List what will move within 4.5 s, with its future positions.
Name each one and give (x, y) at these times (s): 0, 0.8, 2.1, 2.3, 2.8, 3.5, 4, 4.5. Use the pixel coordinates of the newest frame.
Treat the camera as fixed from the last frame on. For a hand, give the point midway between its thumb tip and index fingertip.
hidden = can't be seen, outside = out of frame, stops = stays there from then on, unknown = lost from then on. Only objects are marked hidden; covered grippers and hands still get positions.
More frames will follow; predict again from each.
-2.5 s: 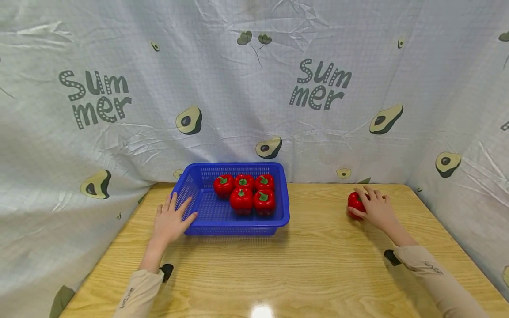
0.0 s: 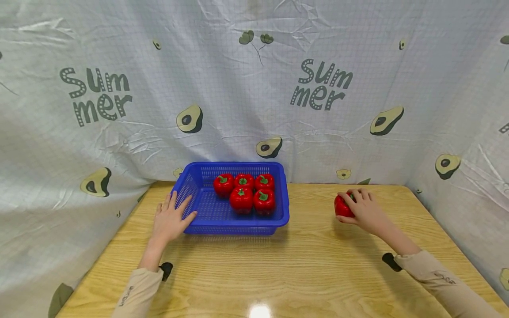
red bell pepper: (346, 205) (327, 200) (277, 198) (267, 198) (243, 198) (222, 197) (216, 199) (217, 200)
right hand: (335, 206) (315, 202) (265, 198) (256, 198) (234, 198) (208, 199) stops

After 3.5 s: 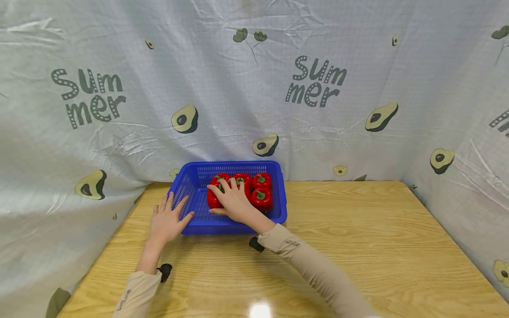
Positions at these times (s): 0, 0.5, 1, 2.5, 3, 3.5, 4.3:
right hand: (205, 198) (200, 198) (201, 198) (207, 199) (207, 198) (210, 197) (240, 208)

